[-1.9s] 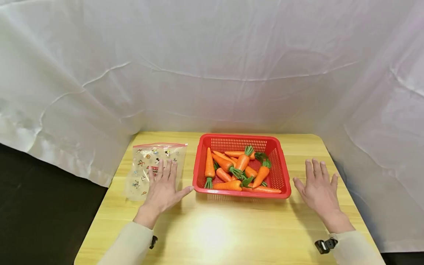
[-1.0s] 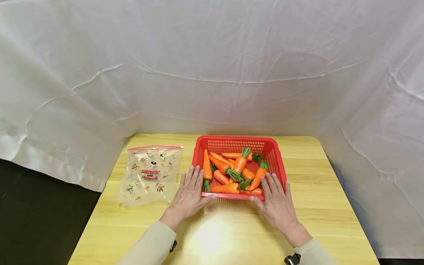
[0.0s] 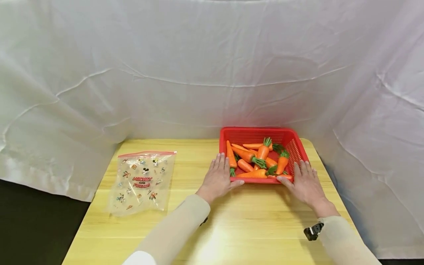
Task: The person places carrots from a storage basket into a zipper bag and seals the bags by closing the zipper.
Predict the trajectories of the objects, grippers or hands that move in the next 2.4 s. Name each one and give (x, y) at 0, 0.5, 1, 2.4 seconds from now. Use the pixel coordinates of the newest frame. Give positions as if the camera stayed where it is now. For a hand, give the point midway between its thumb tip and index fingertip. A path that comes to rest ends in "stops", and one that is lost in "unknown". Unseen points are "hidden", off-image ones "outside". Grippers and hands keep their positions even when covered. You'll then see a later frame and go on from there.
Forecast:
red plastic basket: (264, 155) (280, 153) (282, 151) (283, 150)
left hand: (237, 169) (250, 165) (248, 165) (214, 162)
right hand: (288, 170) (284, 163) (288, 161) (266, 161)

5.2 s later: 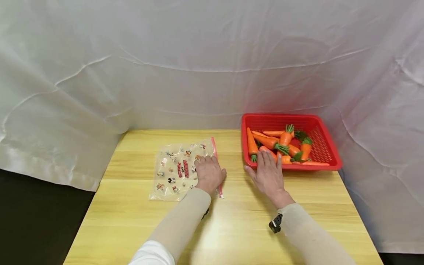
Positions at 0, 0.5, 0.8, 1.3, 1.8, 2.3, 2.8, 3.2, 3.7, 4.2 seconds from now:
clear cartoon-print zipper bag: (185, 170) (178, 168) (177, 166) (178, 161) (183, 164) (186, 169) (200, 166) (199, 173) (202, 168) (203, 170)
left hand: (219, 168) (208, 166) (203, 161) (197, 159) (203, 160) (204, 163) (189, 156) (205, 165) (191, 161) (212, 163)
right hand: (253, 159) (254, 159) (254, 158) (254, 158) (236, 157) (220, 169) (234, 171) (234, 171) (239, 169) (238, 168)

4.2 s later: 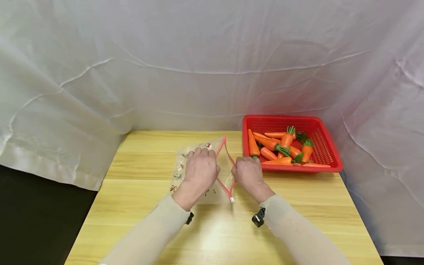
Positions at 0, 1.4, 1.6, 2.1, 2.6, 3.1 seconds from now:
left hand: (213, 164) (216, 163) (218, 165) (223, 165) (220, 161) (215, 158)
right hand: (239, 169) (235, 162) (239, 162) (238, 163) (244, 160) (269, 146)

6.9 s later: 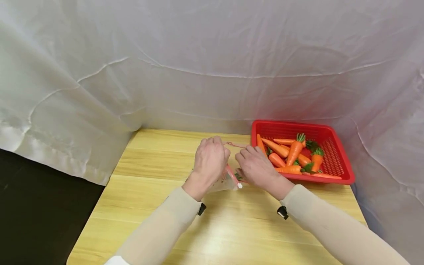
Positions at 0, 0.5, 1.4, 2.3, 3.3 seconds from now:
left hand: (222, 150) (220, 151) (227, 158) (224, 171) (222, 156)
right hand: (241, 165) (251, 179) (249, 161) stops

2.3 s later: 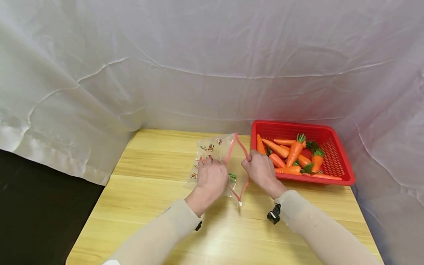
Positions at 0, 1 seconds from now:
left hand: (224, 172) (221, 156)

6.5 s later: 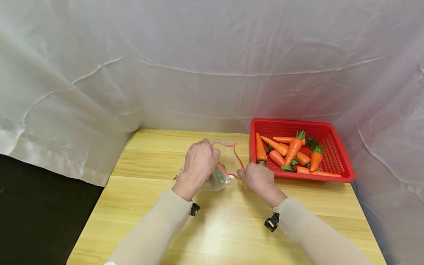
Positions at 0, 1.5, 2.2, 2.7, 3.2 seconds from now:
left hand: (213, 153) (226, 160) (227, 159) (228, 157) (225, 155)
right hand: (245, 175) (251, 167) (251, 167) (251, 167) (266, 160)

